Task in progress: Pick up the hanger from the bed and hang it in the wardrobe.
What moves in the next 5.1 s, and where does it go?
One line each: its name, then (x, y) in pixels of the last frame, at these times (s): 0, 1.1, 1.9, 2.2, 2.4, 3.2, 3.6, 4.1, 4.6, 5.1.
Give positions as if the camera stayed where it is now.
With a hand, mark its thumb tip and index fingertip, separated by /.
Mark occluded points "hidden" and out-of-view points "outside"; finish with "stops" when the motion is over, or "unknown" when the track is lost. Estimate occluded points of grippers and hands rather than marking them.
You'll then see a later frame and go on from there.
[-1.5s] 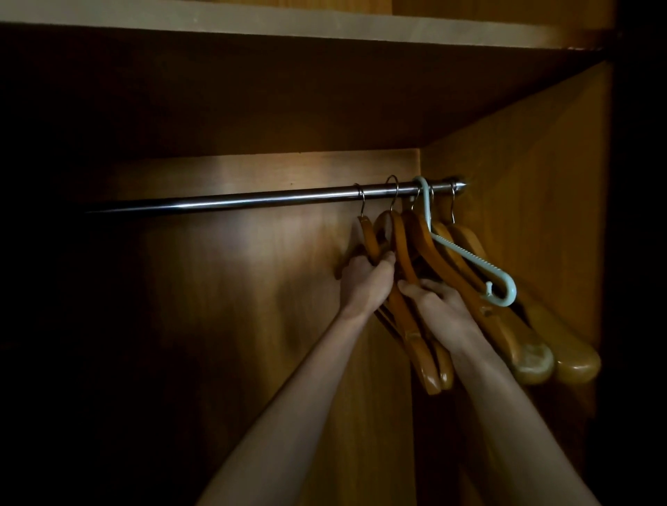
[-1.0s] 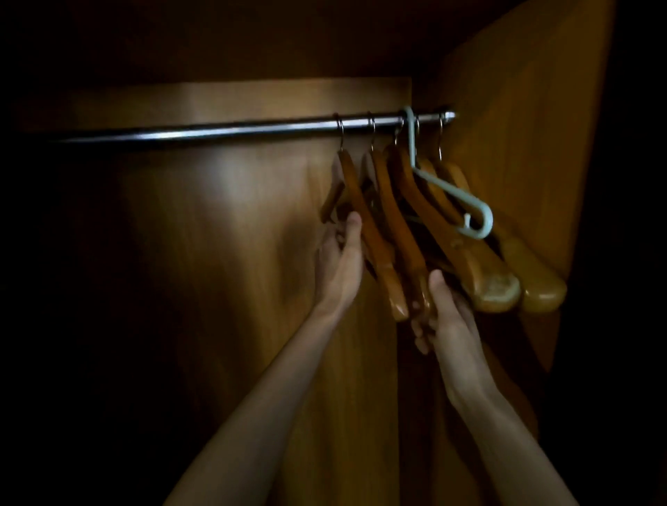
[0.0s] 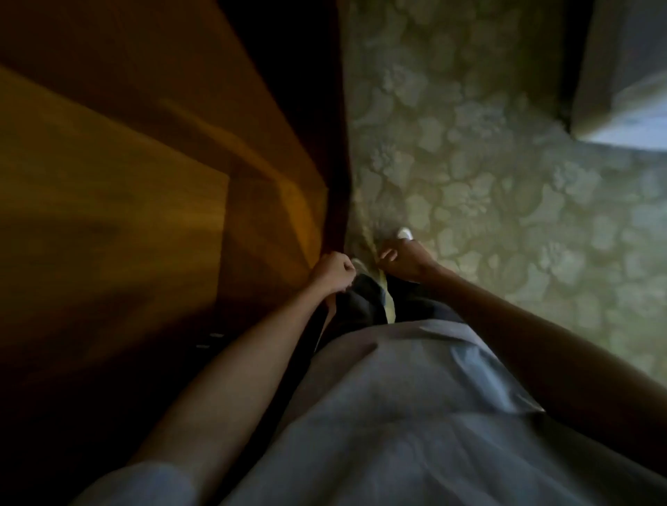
left hand: (353, 270)/(355, 278) (532, 291)/(530, 300) outside outside outside outside outside outside outside outside
right hand: (380, 258)/(380, 266) (611, 385)/(600, 378) outside outside outside outside outside outside outside outside

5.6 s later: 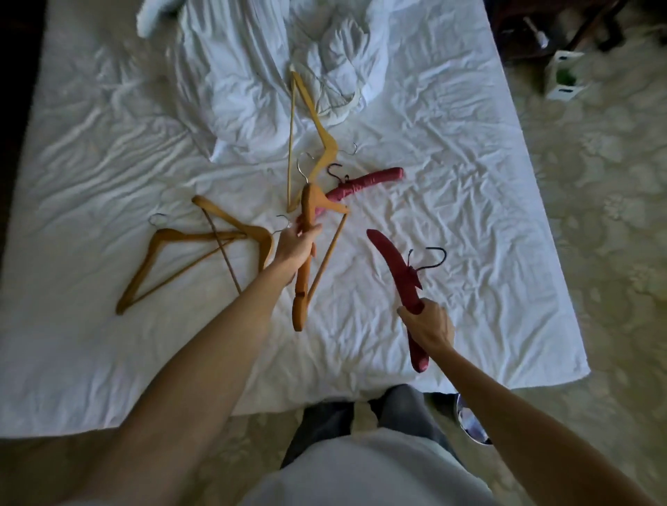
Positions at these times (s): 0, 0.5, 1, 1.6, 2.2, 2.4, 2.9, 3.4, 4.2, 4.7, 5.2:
orange-brown wooden hanger: (311, 235) (282, 349) outside outside outside outside outside hidden hidden hidden hidden
dark red padded hanger: (405, 284) (345, 300) (227, 407) outside outside outside outside outside hidden hidden hidden
left hand: (321, 227)/(318, 240) (293, 329)/(298, 341) (199, 487)/(212, 487) outside outside outside outside unknown
right hand: (401, 311)/(410, 319) (345, 345)/(353, 335) (235, 463)/(247, 446) outside outside outside outside unknown

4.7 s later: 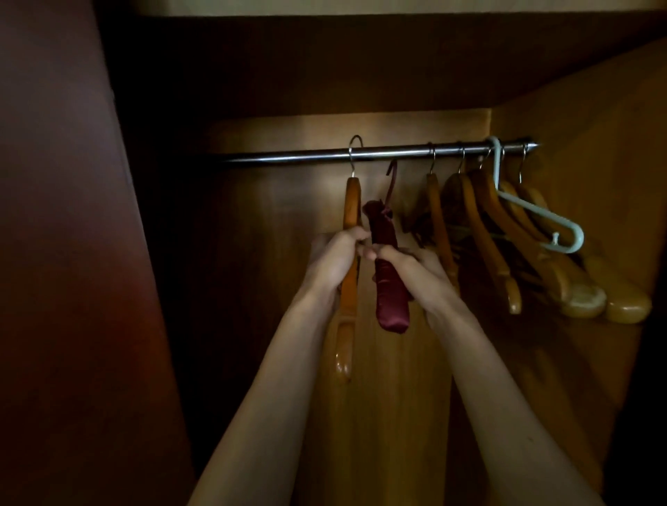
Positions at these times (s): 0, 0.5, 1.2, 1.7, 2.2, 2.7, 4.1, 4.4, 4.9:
orange-brown wooden hanger: (350, 261) (379, 232) (406, 250) (451, 273) hidden hidden hidden hidden hidden
dark red padded hanger: (388, 261) (413, 217) (427, 241) (466, 261) hidden hidden hidden hidden hidden
left hand: (364, 235)/(372, 246) (388, 204)/(395, 211) (384, 224)/(406, 241) (443, 476)/(447, 488) outside outside unknown
right hand: (374, 244)/(374, 254) (397, 197)/(404, 205) (430, 225)/(433, 229) (453, 458)/(449, 465) outside outside unknown

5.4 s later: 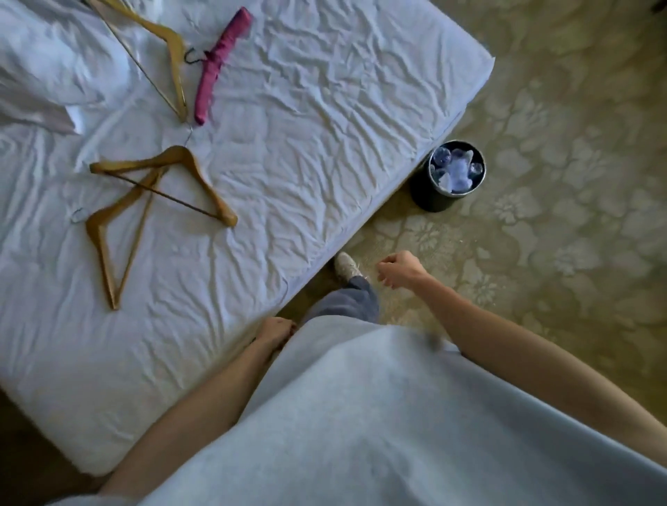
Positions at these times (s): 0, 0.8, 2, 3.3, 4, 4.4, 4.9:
pale yellow wooden hanger: (158, 47) (158, 47) (162, 51) (199, 107) outside outside outside
pink-red padded hanger: (215, 61) (215, 61) (224, 74) (221, 42) (151, 466) outside outside
left hand: (292, 326)/(296, 332) (303, 197)/(311, 197) (180, 78)/(172, 77) (178, 78)/(202, 88) outside outside outside
right hand: (382, 269)/(378, 275) (381, 143)/(383, 146) (193, 83)/(212, 93) (201, 20)/(199, 30) (160, 500)/(162, 504) outside outside

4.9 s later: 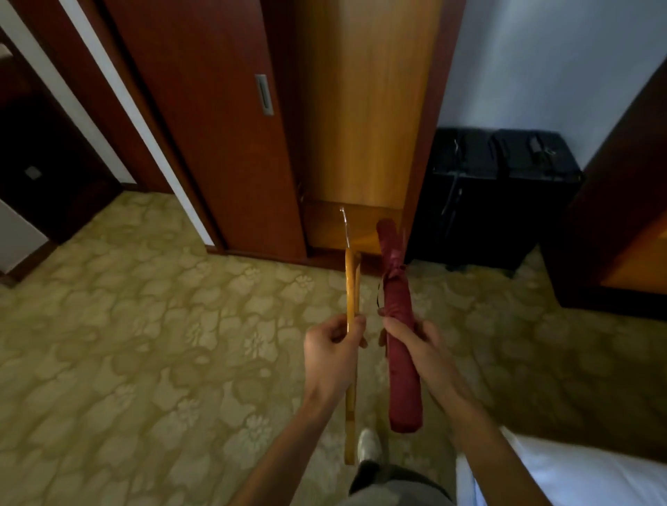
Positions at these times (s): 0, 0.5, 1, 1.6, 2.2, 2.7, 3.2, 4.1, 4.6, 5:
pale yellow wooden hanger: (352, 329) (327, 185) (301, 93) outside outside outside outside hidden hidden hidden
pink-red padded hanger: (399, 318) (352, 179) (315, 88) outside outside outside outside hidden hidden hidden
left hand: (360, 315)/(369, 334) (332, 180)/(338, 189) (305, 88)/(310, 91) outside outside outside outside (366, 98)/(369, 98) (344, 185)/(344, 183) (326, 210)/(323, 212)
right hand: (384, 322)/(383, 318) (343, 181)/(341, 181) (306, 85)/(308, 90) outside outside outside outside (361, 111)/(358, 111) (340, 190)/(340, 196) (296, 230)/(292, 231)

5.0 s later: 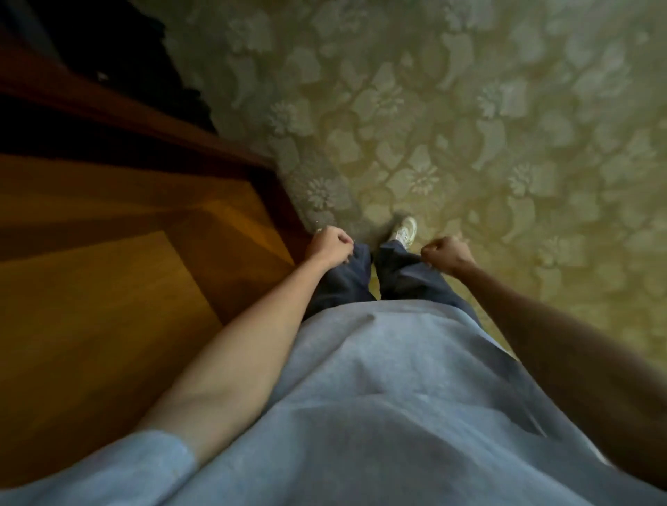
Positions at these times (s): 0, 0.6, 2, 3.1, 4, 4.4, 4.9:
left hand: (345, 248)/(352, 250) (426, 180)/(437, 185) outside outside outside outside outside
right hand: (423, 255)/(424, 264) (527, 241)/(519, 249) outside outside outside outside outside

